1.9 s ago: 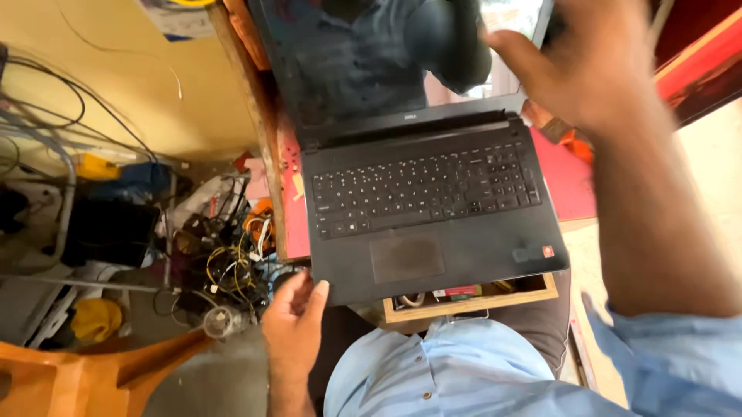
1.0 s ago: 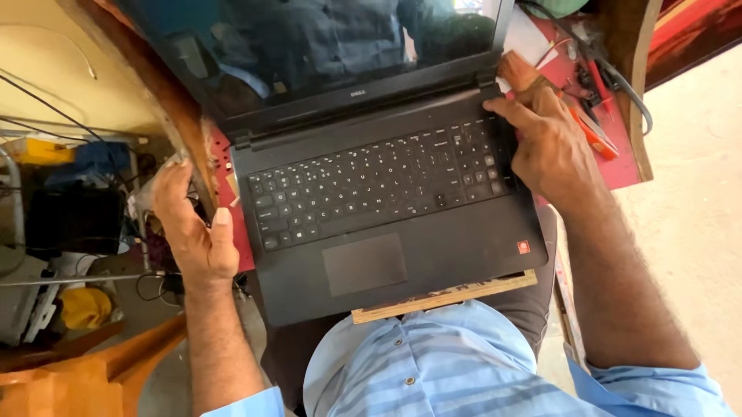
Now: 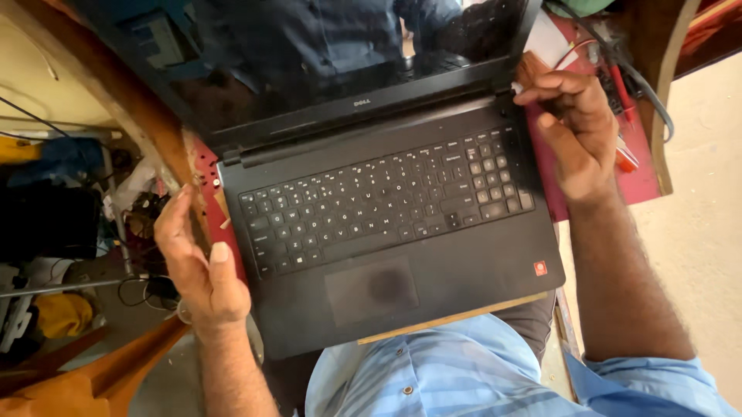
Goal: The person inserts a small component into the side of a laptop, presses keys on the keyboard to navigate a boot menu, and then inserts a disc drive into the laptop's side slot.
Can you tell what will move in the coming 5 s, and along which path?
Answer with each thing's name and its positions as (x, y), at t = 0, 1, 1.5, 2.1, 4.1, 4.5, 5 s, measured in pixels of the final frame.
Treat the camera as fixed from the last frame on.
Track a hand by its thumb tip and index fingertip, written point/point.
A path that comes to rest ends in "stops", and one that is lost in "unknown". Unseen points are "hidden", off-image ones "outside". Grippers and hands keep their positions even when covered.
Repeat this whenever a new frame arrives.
small silver USB drive: hidden hidden hidden hidden hidden (563, 247) (546, 241)
left hand: (221, 245)/(183, 195) (220, 229)/(198, 186) (218, 226)/(194, 183) (221, 222)/(209, 180) (224, 217)/(209, 170) (204, 223)/(186, 177) (208, 221)/(193, 176)
right hand: (545, 122)/(545, 91) (462, 175)/(428, 157) (464, 169)/(436, 150) (455, 169)/(436, 155) unknown

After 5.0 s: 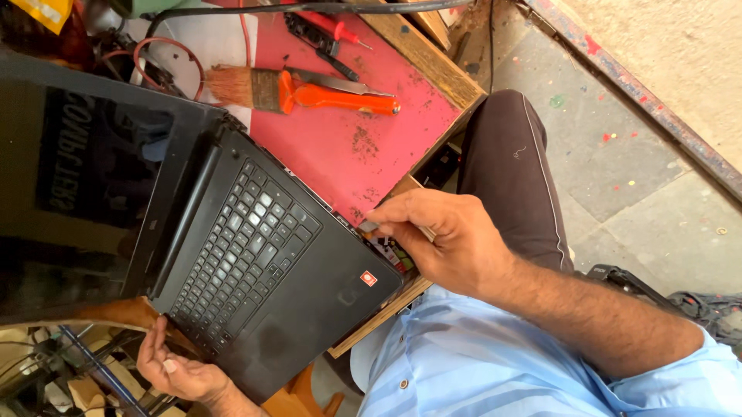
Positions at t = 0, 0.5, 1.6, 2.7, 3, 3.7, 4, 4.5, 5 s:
left hand: (170, 358)/(153, 332) (172, 360)/(156, 332) (165, 364)/(149, 334) (166, 361)/(146, 334) (164, 361)/(145, 333) (167, 363)/(145, 337) (167, 364)/(146, 337) (167, 358)/(145, 332) (161, 363)/(128, 345)
right hand: (385, 230)/(376, 219) (382, 225)/(372, 220) (375, 229)/(370, 217) (368, 223)/(371, 216) (364, 224)/(368, 219) (386, 224)/(373, 218) (384, 226)/(366, 217) (378, 218)/(368, 208) (363, 211)/(366, 202)

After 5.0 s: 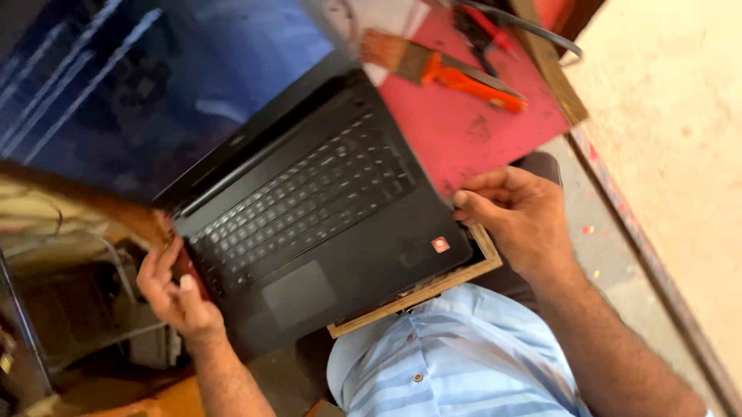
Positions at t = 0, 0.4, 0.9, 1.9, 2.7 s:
small silver USB drive: (453, 203) (449, 200) (455, 193) (501, 162) hidden
left hand: (187, 276)/(157, 248) (179, 282)/(153, 258) (180, 282)/(143, 263) (202, 310)/(167, 303) (295, 319)/(256, 290)
right hand: (464, 194)/(465, 188) (456, 192)/(457, 184) (461, 193)/(464, 186) (541, 125)/(546, 127) (377, 177)/(318, 129)

